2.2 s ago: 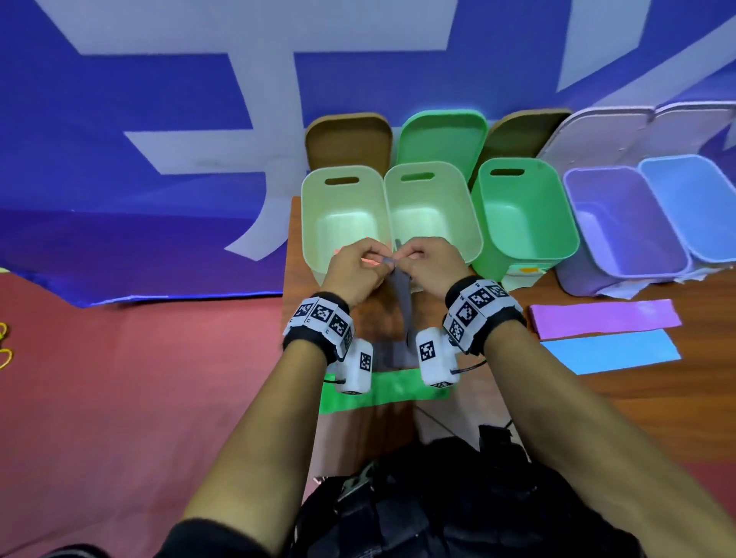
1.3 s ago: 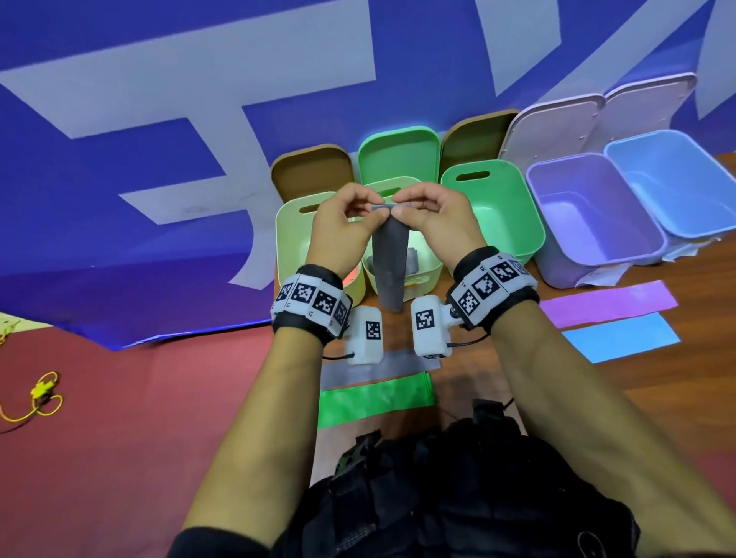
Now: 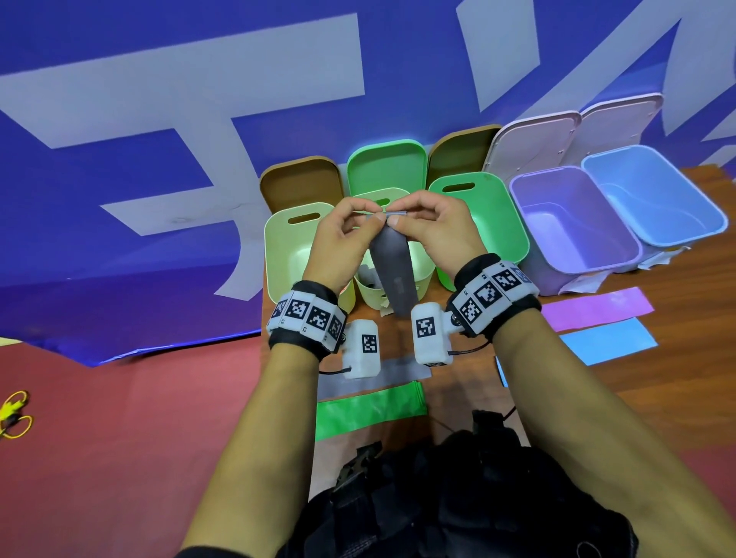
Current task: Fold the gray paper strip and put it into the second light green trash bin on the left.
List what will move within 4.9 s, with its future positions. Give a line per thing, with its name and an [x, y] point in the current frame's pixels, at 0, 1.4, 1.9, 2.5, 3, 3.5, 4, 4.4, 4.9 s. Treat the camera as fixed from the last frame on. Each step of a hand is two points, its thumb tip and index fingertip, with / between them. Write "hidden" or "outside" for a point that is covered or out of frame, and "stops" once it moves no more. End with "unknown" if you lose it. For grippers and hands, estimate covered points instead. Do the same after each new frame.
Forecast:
gray paper strip: [393, 262] [377, 250] [374, 248] [381, 247] [386, 246] [383, 243] stops
left hand: [380, 218]/[382, 215] [371, 223]/[373, 207] [365, 218]/[367, 204] [368, 217]/[371, 208] [370, 224]/[373, 209] [367, 224]/[371, 210] [368, 216]/[366, 207] [371, 214]/[373, 208] [374, 217]/[377, 214]

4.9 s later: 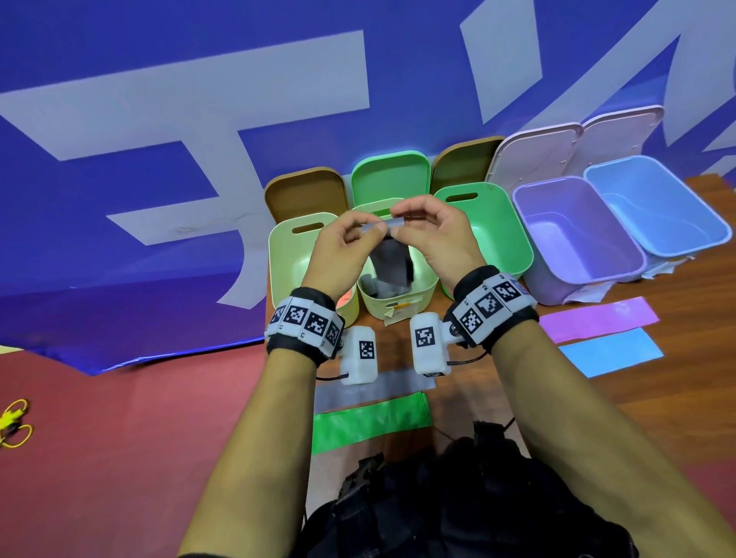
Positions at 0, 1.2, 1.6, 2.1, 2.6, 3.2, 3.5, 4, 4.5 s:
gray paper strip: [390, 251] [392, 243] [386, 243] [386, 239] [390, 235] [390, 227] [386, 229] [395, 229] [400, 250]
left hand: [380, 229]/[382, 226] [380, 225]/[382, 214] [379, 226]/[381, 216] [376, 223]/[378, 220] [382, 224]/[384, 224] [390, 234]/[390, 233] [393, 238]/[390, 223] [395, 232]/[395, 227] [397, 256]/[398, 246]
right hand: [392, 232]/[394, 214] [397, 223]/[392, 209] [396, 223]/[392, 209] [396, 224]/[389, 209] [401, 229]/[395, 213] [404, 233]/[401, 214] [402, 222]/[398, 218] [403, 231]/[403, 225] [404, 253]/[409, 242]

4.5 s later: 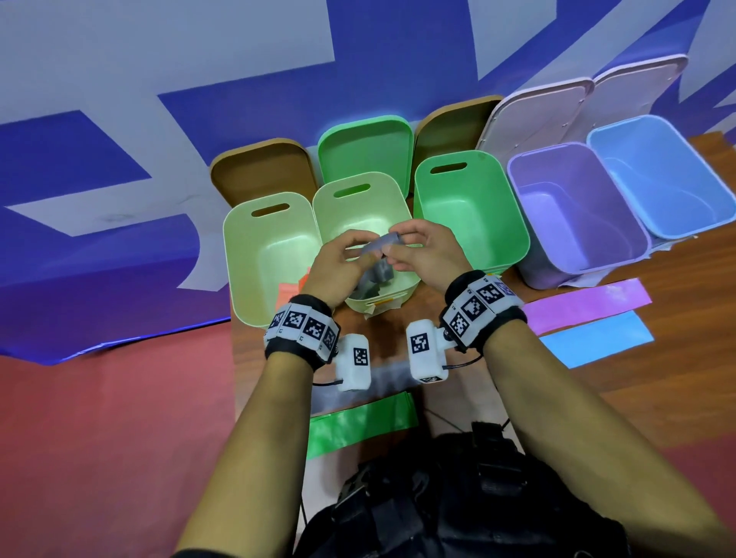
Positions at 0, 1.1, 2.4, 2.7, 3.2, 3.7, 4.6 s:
gray paper strip: [381, 244] [384, 266] hidden [374, 291] stops
gray paper strip: [375, 383] [375, 383] [375, 383] [375, 383] [356, 387] [365, 387] [357, 376]
left hand: [377, 254]/[379, 241] [380, 281]/[380, 263] [321, 318]/[323, 314] [271, 371]/[274, 364] [253, 417]/[253, 408] [255, 409]/[262, 397] [271, 385]/[272, 382]
right hand: [385, 249]/[391, 234] [388, 274]/[387, 255] [338, 308]/[324, 307] [283, 356]/[274, 356] [262, 400]/[251, 407] [278, 394]/[264, 401] [276, 376]/[275, 377]

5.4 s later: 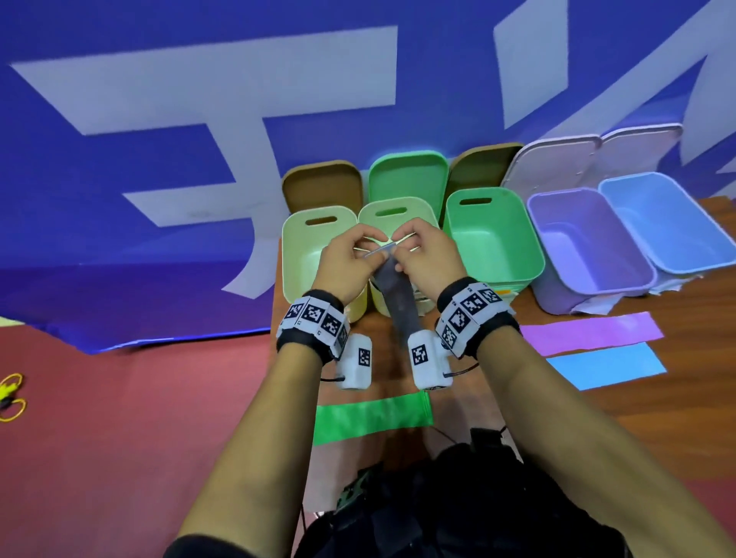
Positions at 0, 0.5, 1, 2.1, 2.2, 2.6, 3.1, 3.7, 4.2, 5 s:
gray paper strip: [400, 301] [405, 237] [419, 225] [419, 240] [420, 239] [418, 243] [431, 244] [430, 245] [421, 247] [421, 249]
left hand: [383, 257]/[386, 243] [408, 166]/[411, 158] [433, 142]/[435, 134] [421, 198]/[426, 184] [418, 206]/[424, 185] [418, 208]/[420, 194] [423, 205]/[428, 204] [428, 201]/[429, 217] [427, 218]/[430, 205] [417, 220]/[418, 214]
right hand: [400, 250]/[395, 240] [417, 167]/[416, 158] [440, 141]/[442, 138] [439, 197]/[436, 187] [438, 198]/[434, 188] [433, 200]/[432, 193] [438, 202]/[435, 202] [441, 204]/[437, 206] [444, 210]/[439, 203] [434, 215]/[431, 208]

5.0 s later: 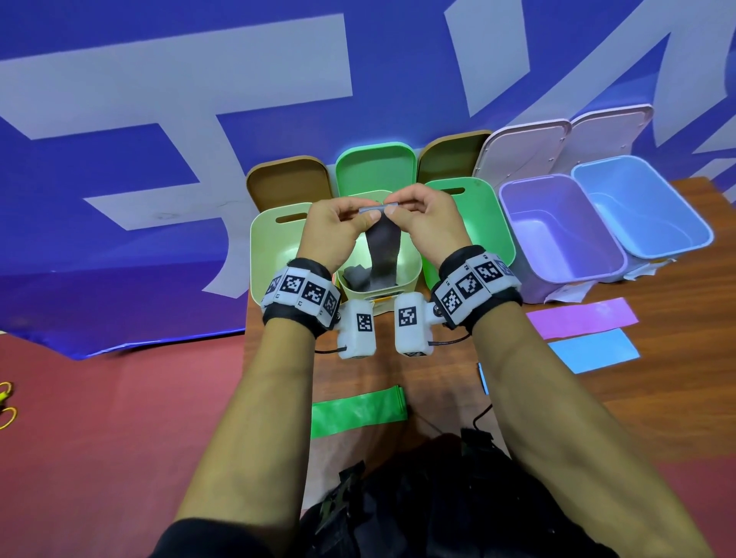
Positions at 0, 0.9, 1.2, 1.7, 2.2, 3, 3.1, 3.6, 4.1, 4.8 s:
left hand: [373, 215]/[375, 209] [376, 219]/[381, 201] [375, 209]/[382, 204] [375, 207]/[378, 206] [376, 205]/[378, 203] [378, 197]/[380, 205] [378, 202]/[377, 197] [369, 196]/[372, 198] stops

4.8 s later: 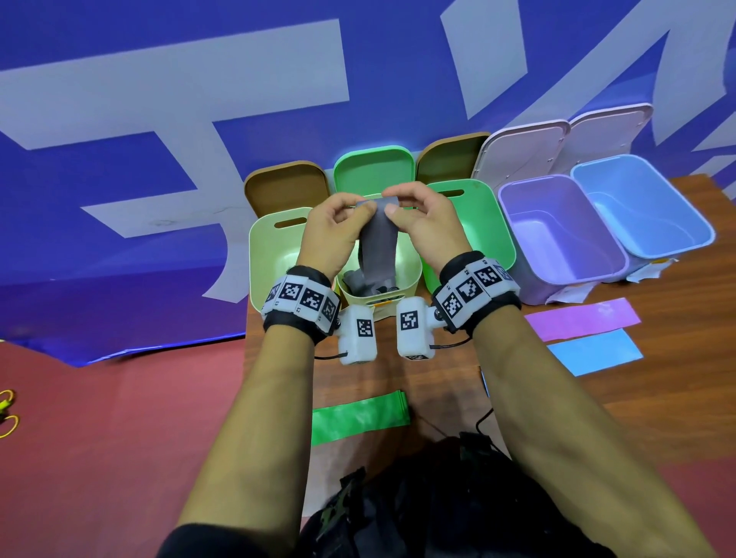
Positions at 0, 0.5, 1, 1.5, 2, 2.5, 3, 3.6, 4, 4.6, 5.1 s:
gray paper strip: [378, 240] [376, 233] [378, 230] [377, 226] [376, 221] [375, 212] [378, 211] [383, 229] [382, 249] [366, 250] [366, 250]
left hand: [369, 206]/[368, 209] [369, 212]/[367, 203] [368, 209]/[371, 197] [370, 209]/[369, 199] [373, 217]/[368, 202] [376, 212]/[371, 206] [366, 201]/[369, 223] [372, 232]/[373, 223] [374, 258]/[373, 243] [370, 265]/[375, 255] [334, 301]/[337, 292]
right hand: [389, 210]/[384, 196] [383, 199]/[378, 192] [387, 197]/[382, 198] [388, 200]/[383, 202] [387, 200]/[384, 205] [386, 195]/[381, 201] [385, 204]/[380, 208] [377, 220]/[389, 224] [372, 253]/[379, 244] [384, 259]/[380, 255] [343, 291]/[337, 290]

